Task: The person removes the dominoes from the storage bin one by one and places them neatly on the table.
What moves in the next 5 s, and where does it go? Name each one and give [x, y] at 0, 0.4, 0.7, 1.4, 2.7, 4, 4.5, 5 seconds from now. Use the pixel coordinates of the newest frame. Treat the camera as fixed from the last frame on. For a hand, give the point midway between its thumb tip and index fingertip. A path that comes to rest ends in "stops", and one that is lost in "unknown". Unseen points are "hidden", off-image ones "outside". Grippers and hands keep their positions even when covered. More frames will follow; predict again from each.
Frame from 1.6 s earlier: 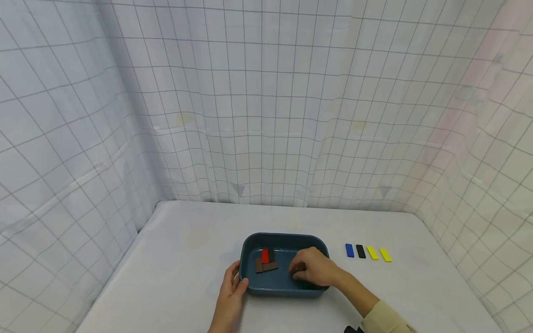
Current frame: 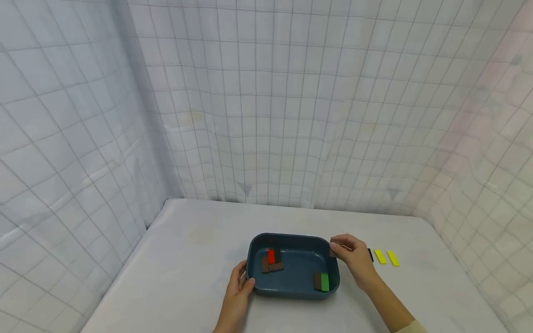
brown domino: [334, 252] [348, 265] [357, 273] [361, 281] stops
right hand: [322, 242] [335, 255] [343, 266] [347, 274] [321, 253] [303, 278] stops

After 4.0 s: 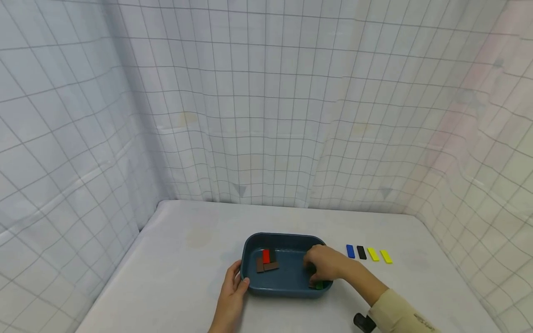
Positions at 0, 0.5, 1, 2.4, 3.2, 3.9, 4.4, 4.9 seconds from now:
brown domino: [312, 280] [310, 279] [311, 269] [323, 255] [359, 263] [370, 276] [370, 278] [370, 281]
right hand: [298, 276] [297, 276] [296, 273] [312, 244] [346, 254] [357, 269] stops

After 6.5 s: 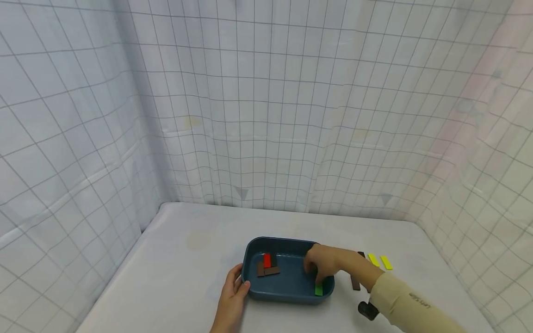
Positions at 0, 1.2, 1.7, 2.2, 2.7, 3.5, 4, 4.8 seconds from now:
green domino: [319, 289] [307, 267] [311, 258] [325, 255] [350, 263] [382, 283] [382, 287] [382, 288]
right hand: [302, 279] [295, 271] [297, 255] [312, 251] [337, 257] [369, 278] [368, 281] [347, 259]

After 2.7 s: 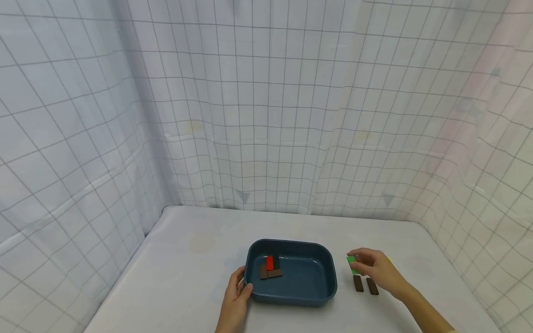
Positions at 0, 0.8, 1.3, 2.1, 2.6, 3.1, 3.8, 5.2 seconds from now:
green domino: [353, 265] [386, 285] [387, 289] stops
brown domino: [275, 273] [275, 273] [275, 273] [275, 273] [275, 273] [275, 273] [275, 273] [281, 263]
right hand: [340, 260] [373, 279] [373, 283] [350, 261] [322, 253] [301, 253] [274, 263] [270, 264]

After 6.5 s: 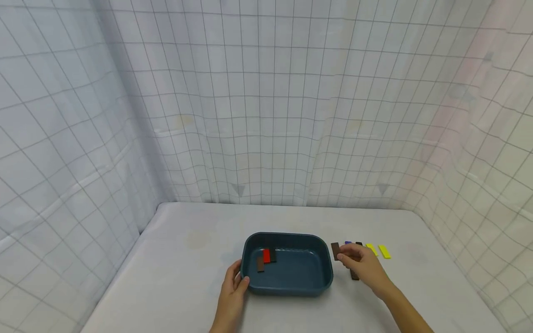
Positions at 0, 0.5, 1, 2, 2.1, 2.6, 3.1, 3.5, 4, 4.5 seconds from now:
brown domino: [336, 251] [368, 262] [385, 270] [392, 276] [392, 277] stops
right hand: [328, 253] [359, 265] [376, 272] [385, 278] [386, 279] [387, 273] [365, 260] [349, 256] [319, 244] [290, 246]

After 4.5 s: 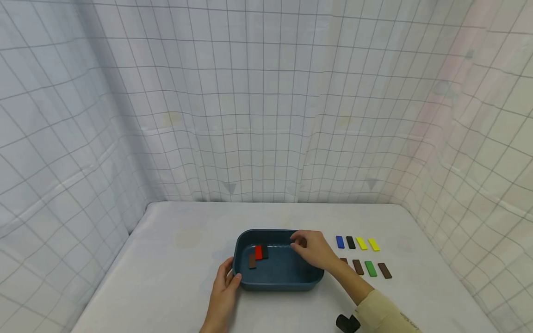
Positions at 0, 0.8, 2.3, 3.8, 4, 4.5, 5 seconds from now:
black domino: [265, 252] [265, 252] [266, 249] [317, 251] [326, 255] [340, 267] [347, 278]
right hand: [282, 243] [257, 250] [257, 249] [309, 247] [317, 251] [331, 263] [338, 275]

